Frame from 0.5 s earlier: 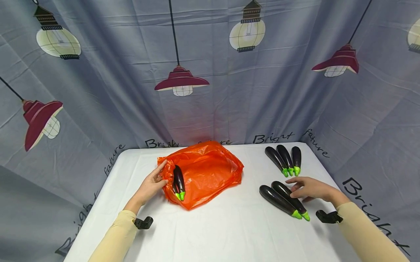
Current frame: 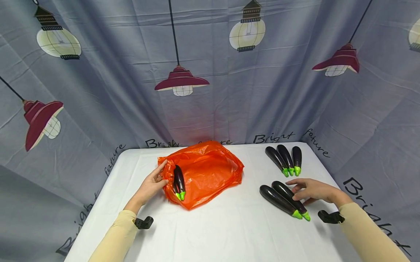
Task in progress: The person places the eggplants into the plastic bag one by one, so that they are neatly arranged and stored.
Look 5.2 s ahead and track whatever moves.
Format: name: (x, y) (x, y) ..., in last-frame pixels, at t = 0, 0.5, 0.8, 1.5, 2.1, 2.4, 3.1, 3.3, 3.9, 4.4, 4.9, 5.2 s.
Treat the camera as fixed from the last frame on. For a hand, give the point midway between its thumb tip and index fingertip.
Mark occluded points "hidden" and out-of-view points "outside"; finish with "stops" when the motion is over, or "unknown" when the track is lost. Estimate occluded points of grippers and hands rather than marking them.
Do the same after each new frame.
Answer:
dark purple eggplant with green stem: (290, 198) (290, 198) (290, 198) (290, 198) (290, 198) (290, 198) (278, 180) (267, 178) (230, 177) (208, 177) (199, 175) (194, 175)
right hand: (295, 192) (295, 193) (294, 193) (294, 194) (294, 194) (294, 193) (283, 175) (273, 174) (235, 172) (212, 174) (204, 172) (198, 172)

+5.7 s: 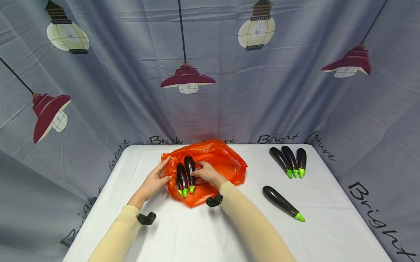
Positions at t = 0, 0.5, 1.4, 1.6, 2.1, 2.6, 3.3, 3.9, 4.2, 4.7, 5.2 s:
right hand: (195, 169) (194, 170) (195, 172) (196, 172) (202, 172) (209, 172) (238, 171) (261, 185) (270, 191) (279, 196) (283, 197)

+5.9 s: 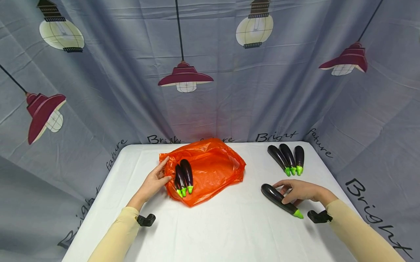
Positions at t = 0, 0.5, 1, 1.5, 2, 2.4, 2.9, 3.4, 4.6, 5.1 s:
dark purple eggplant with green stem: (280, 199) (280, 199) (280, 199) (272, 194) (251, 180) (230, 177) (211, 173) (202, 171) (196, 171) (195, 171)
right hand: (282, 195) (282, 196) (282, 196) (274, 188) (255, 176) (235, 171) (217, 168) (207, 165) (201, 167) (201, 168)

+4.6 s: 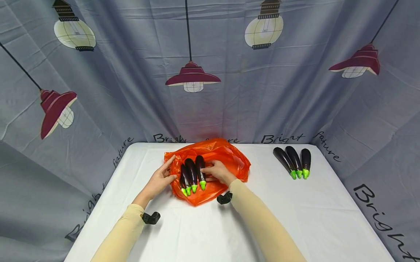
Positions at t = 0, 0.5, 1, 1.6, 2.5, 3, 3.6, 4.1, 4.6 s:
right hand: (206, 167) (206, 167) (210, 168) (214, 169) (271, 158) (306, 159) (316, 163) (314, 165) (319, 170)

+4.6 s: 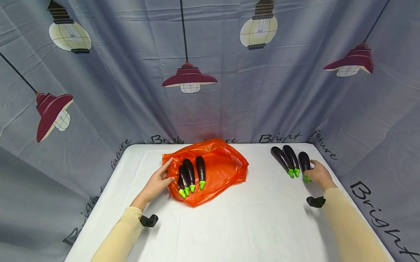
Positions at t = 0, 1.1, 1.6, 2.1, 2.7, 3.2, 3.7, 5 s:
dark purple eggplant with green stem: (305, 165) (308, 180) (308, 180) (308, 180) (297, 164) (275, 158) (255, 157) (216, 168)
right hand: (316, 168) (316, 178) (316, 176) (316, 176) (304, 160) (282, 154) (262, 154) (221, 164)

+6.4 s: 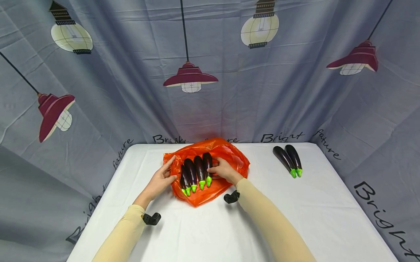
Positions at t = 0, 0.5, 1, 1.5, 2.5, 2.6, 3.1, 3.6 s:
right hand: (213, 164) (213, 166) (213, 166) (214, 166) (228, 168) (231, 167) (258, 159) (281, 157)

